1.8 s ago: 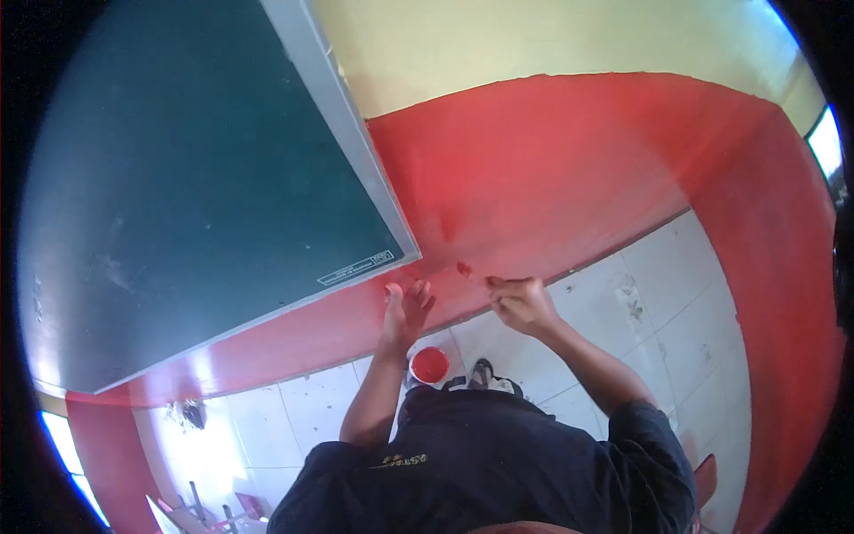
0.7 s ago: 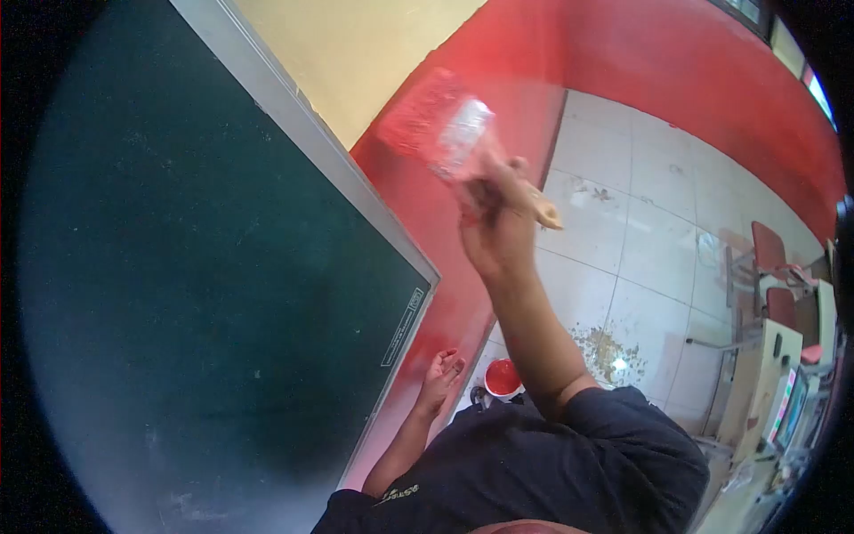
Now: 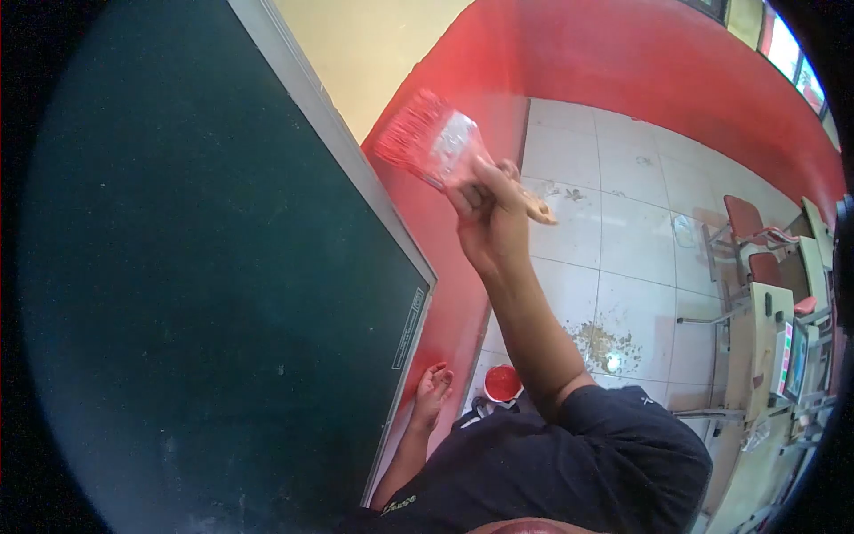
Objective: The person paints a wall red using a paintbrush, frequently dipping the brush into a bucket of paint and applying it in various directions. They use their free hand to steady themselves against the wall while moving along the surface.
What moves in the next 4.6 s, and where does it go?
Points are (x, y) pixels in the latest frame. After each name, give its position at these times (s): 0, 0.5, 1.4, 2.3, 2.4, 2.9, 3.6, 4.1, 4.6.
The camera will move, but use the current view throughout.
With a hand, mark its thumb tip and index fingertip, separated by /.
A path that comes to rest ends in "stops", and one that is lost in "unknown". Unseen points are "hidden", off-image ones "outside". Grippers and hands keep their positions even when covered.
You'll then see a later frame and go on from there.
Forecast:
wide paintbrush with wooden handle: (458, 155) (457, 148) (505, 62) (503, 79) (513, 130) (522, 18) (523, 16) hidden hidden
left hand: (450, 373)/(445, 365) (469, 371)/(463, 361) (496, 328)/(471, 290) (469, 342)/(438, 314) (467, 340)/(435, 318) (466, 341)/(432, 318) (457, 344)/(424, 322) (457, 347)/(423, 324) (466, 355)/(441, 324)
right hand: (479, 167)/(499, 180) (467, 158)/(481, 158) (521, 62)/(530, 72) (508, 74)/(513, 78) (517, 126)/(522, 128) (528, 18)/(535, 21) (528, 15)/(531, 15) (593, 260)/(592, 258) (608, 302)/(610, 303)

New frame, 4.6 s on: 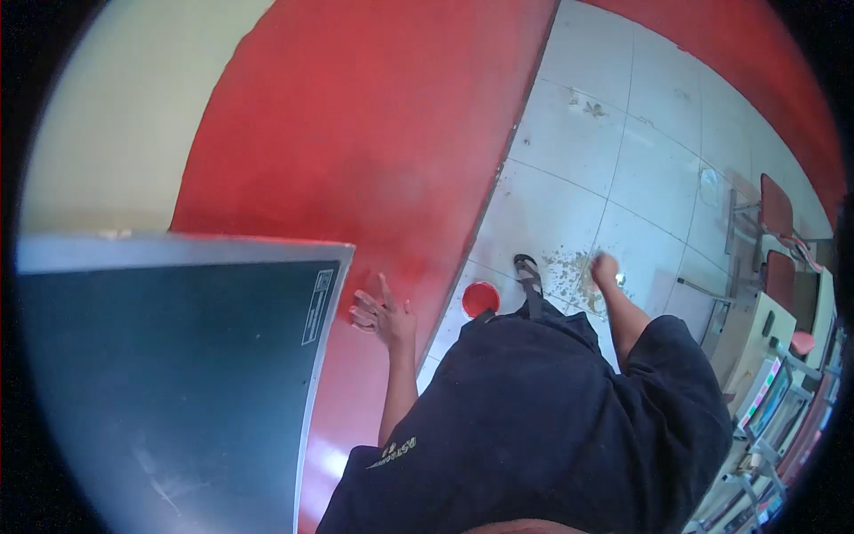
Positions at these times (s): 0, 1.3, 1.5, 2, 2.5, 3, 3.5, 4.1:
wide paintbrush with wooden handle: hidden (427, 217) (357, 190) (405, 209) (440, 223) (443, 209) (479, 299) (480, 311)
left hand: (406, 305)/(378, 277) (381, 343)/(355, 323) (381, 342)/(354, 321) (398, 311)/(368, 294) (393, 309)/(366, 281) (391, 311)/(371, 281) (386, 336)/(375, 318) (397, 338)/(376, 317)
right hand: (593, 258)/(596, 260) (425, 212)/(439, 207) (374, 198)/(403, 194) (400, 209)/(417, 211) (434, 222)/(450, 223) (446, 210)/(459, 215) (480, 305)/(476, 302) (478, 319)/(477, 316)

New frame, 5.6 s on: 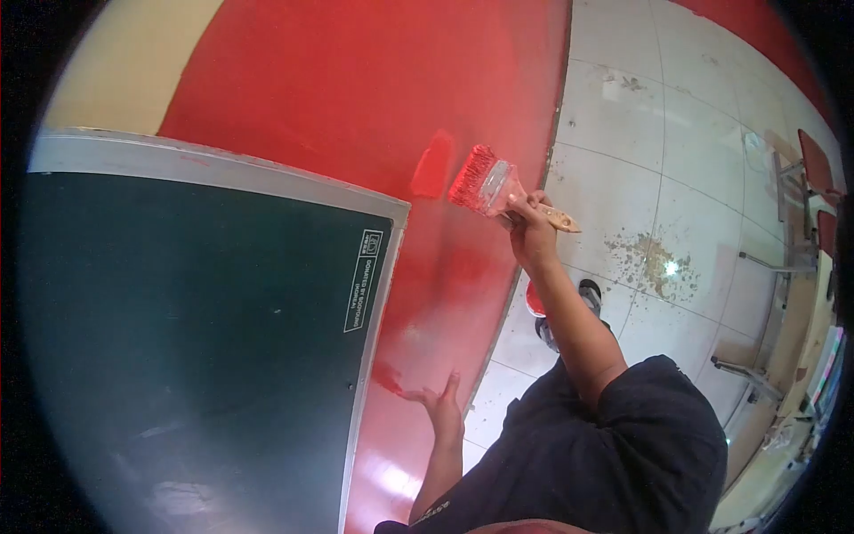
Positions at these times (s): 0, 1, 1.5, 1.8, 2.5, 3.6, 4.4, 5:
wide paintbrush with wooden handle: (504, 192) (496, 169) (417, 125) (304, 12) (455, 165) (470, 110) (348, 78) (386, 87)
left hand: (461, 372)/(411, 381) (387, 322)/(398, 337) (389, 322)/(395, 347) (388, 321)/(397, 346) (386, 322)/(398, 351) (387, 325)/(403, 327) (390, 326)/(395, 334) (392, 323)/(400, 337)
right hand: (516, 194)/(532, 202) (502, 173)/(522, 174) (424, 124)/(456, 128) (328, 11)/(394, 15) (461, 172)/(487, 177) (489, 126)/(523, 124) (369, 87)/(415, 90) (407, 86)/(458, 93)

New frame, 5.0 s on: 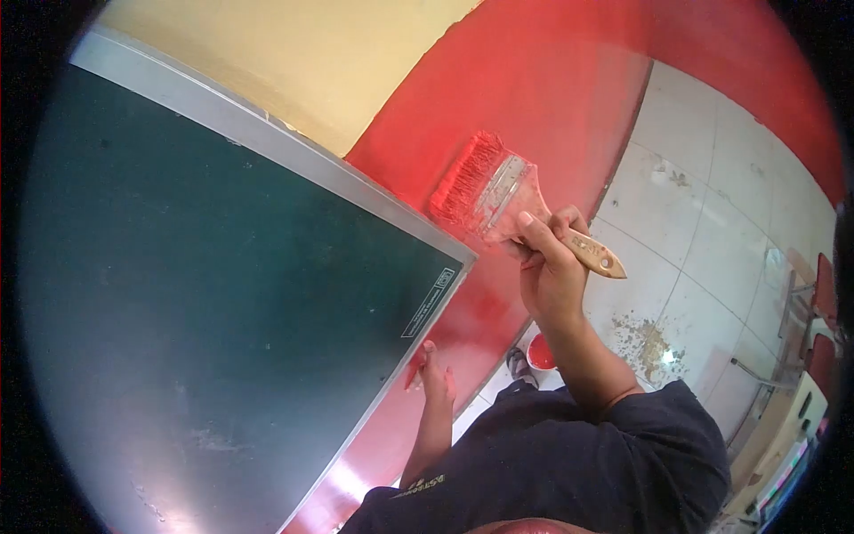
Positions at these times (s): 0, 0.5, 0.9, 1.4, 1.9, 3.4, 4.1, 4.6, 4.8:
wide paintbrush with wooden handle: (515, 207) (500, 195) (499, 203) (490, 183) (493, 164) (519, 222) (537, 236) (559, 214) (563, 208)
right hand: (529, 214)/(557, 230) (514, 205)/(538, 220) (505, 210)/(533, 221) (502, 191)/(530, 203) (514, 180)/(546, 192) (525, 231)/(543, 237) (544, 244)/(557, 249) (561, 217)/(573, 222) (574, 214)/(587, 222)

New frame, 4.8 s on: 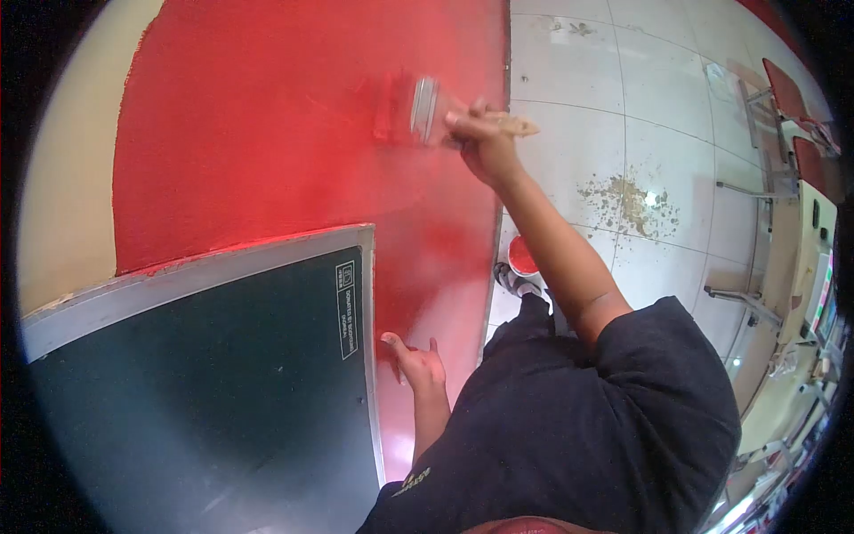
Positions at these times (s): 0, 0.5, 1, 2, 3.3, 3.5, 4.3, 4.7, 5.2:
wide paintbrush with wooden handle: (440, 115) (415, 108) (459, 167) (417, 183) (319, 126) (431, 178) (497, 196) (476, 165) (474, 173)
left hand: (384, 337)/(389, 337) (382, 338)/(391, 341) (381, 341)/(393, 336) (383, 339)/(391, 332) (381, 341)/(391, 337) (382, 340)/(388, 333) (410, 335)/(408, 334) (459, 313)/(430, 322) (461, 325)/(439, 355)
right hand: (458, 114)/(481, 115) (422, 113)/(455, 112) (464, 175)/(486, 179) (434, 192)/(459, 177) (312, 153)/(387, 140) (441, 183)/(460, 180) (493, 199)/(498, 200) (480, 170)/(491, 171) (482, 182)/(490, 191)

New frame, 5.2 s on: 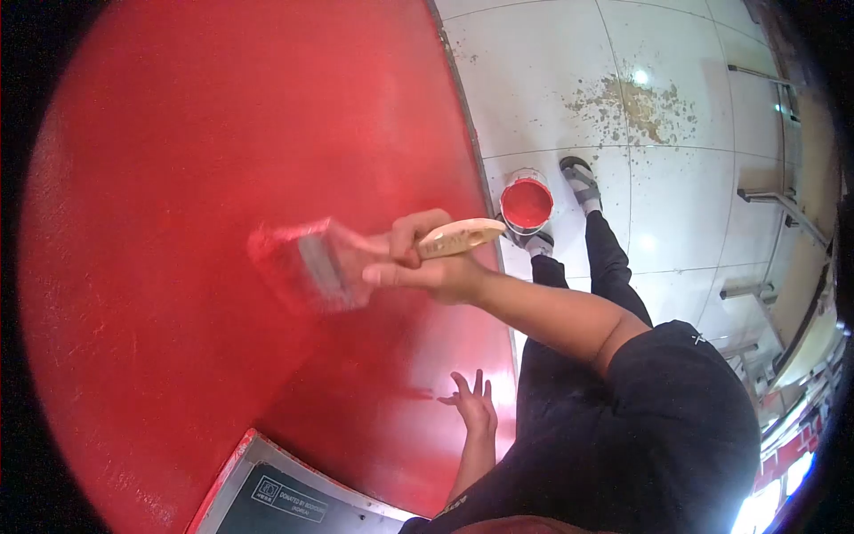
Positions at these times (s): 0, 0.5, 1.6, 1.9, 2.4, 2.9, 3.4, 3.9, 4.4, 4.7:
wide paintbrush with wooden handle: (355, 259) (415, 182) (308, 206) (429, 212) (398, 299) (352, 392) (332, 391) (365, 385) (372, 370) (349, 429)
left hand: (453, 376)/(443, 398) (451, 387)/(432, 404) (484, 385)/(459, 408) (469, 399)/(460, 422) (413, 470)/(419, 454) (409, 489)/(408, 461) (409, 485)/(410, 454) (410, 489)/(409, 447) stops
right hand: (373, 277)/(400, 272) (409, 185)/(428, 193) (326, 196)/(353, 182) (435, 211)/(450, 209) (402, 297)/(426, 293) (371, 391)/(404, 386) (346, 392)/(369, 378) (382, 385)/(405, 377) (383, 371)/(406, 358) (367, 436)/(395, 420)

